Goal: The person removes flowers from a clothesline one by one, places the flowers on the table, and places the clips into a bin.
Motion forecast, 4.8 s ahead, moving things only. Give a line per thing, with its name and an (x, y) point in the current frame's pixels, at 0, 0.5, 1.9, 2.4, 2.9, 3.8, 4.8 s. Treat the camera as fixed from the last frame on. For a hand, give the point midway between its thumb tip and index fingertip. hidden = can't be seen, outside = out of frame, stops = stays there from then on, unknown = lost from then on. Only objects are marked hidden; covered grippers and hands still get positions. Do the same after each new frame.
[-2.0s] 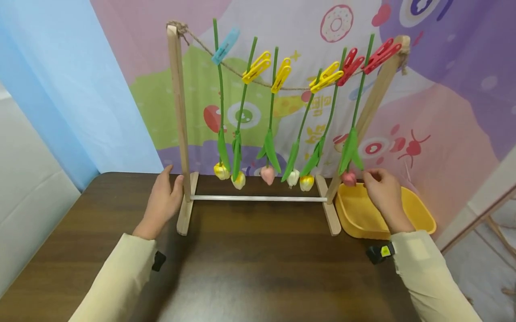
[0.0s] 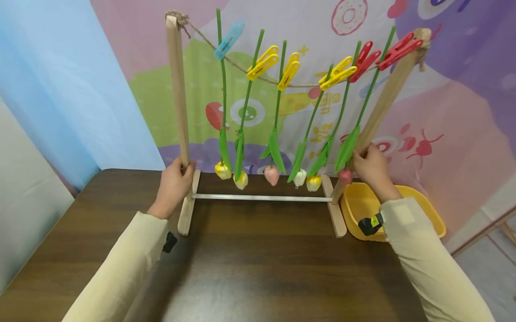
left hand: (194, 166) (193, 166) (192, 168) (193, 164) (186, 168) (187, 168) (208, 141)
right hand: (347, 150) (347, 153) (348, 155) (348, 154) (356, 154) (362, 155) (300, 141)

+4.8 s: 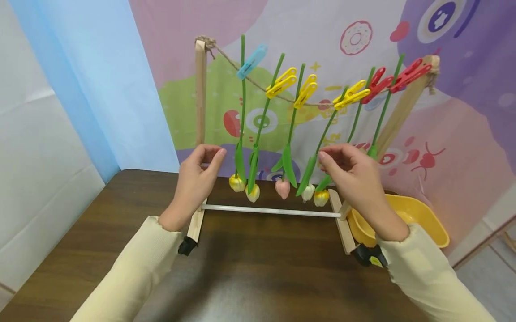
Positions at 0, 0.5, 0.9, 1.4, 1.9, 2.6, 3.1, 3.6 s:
light blue clothespin: (252, 62) (252, 62) (252, 62) (252, 62) (252, 62) (250, 65) (249, 64) (269, 44)
yellow artificial tulip: (242, 134) (242, 134) (242, 134) (242, 134) (243, 137) (241, 136) (237, 138) (234, 142)
left hand: (225, 152) (236, 130) (241, 117) (245, 109) (248, 104) (251, 101) (249, 104) (248, 117)
right hand: (314, 155) (283, 126) (263, 82) (257, 59) (255, 48) (252, 55) (256, 55) (280, 37)

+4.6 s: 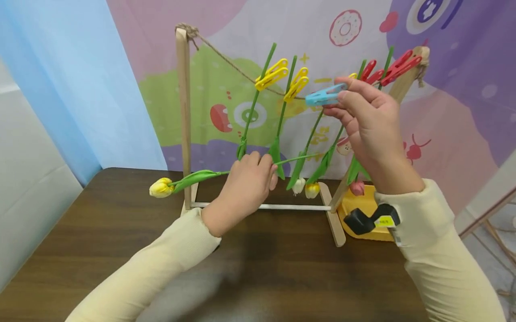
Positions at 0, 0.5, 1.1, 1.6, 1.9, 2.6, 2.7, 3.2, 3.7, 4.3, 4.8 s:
light blue clothespin: (324, 97) (371, 130) (397, 159) (396, 173) (392, 181) (374, 194) (371, 196) (360, 199) (353, 202) stops
yellow artificial tulip: (230, 172) (237, 191) (247, 206) (251, 214) (251, 214) (247, 214) (247, 215) (247, 215) (250, 217) stops
left hand: (268, 171) (277, 189) (282, 206) (282, 213) (281, 213) (276, 214) stops
right hand: (328, 89) (373, 125) (398, 154) (395, 168) (390, 175) (372, 189) (369, 190) (358, 194) (350, 199) (344, 202) (343, 202)

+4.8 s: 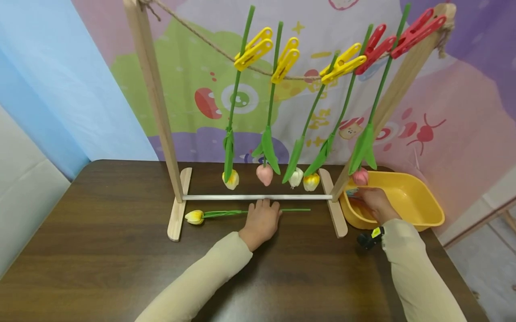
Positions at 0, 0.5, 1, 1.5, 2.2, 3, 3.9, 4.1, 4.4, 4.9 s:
left hand: (275, 209) (274, 210) (272, 210) (268, 212) (267, 211) (261, 210) (243, 218) (239, 221) (236, 220) (227, 219)
right hand: (345, 191) (345, 193) (349, 193) (349, 193) (348, 195) (350, 192) (343, 194) (338, 195) (332, 198) (316, 198)

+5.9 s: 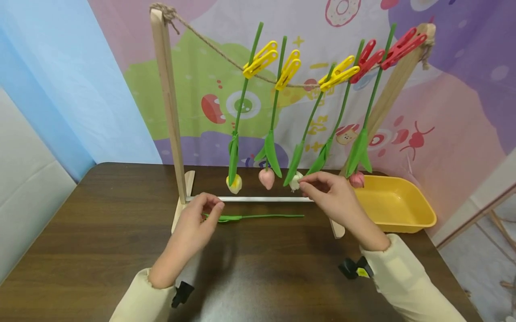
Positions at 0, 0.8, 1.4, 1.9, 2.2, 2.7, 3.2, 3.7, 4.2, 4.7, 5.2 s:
left hand: (221, 203) (219, 173) (223, 145) (226, 125) (225, 113) (234, 98) (243, 90) (250, 88) (250, 88) (250, 89) (248, 93)
right hand: (295, 184) (286, 146) (278, 117) (270, 92) (266, 80) (270, 64) (265, 57) (266, 56) (268, 54) (268, 54) (264, 58)

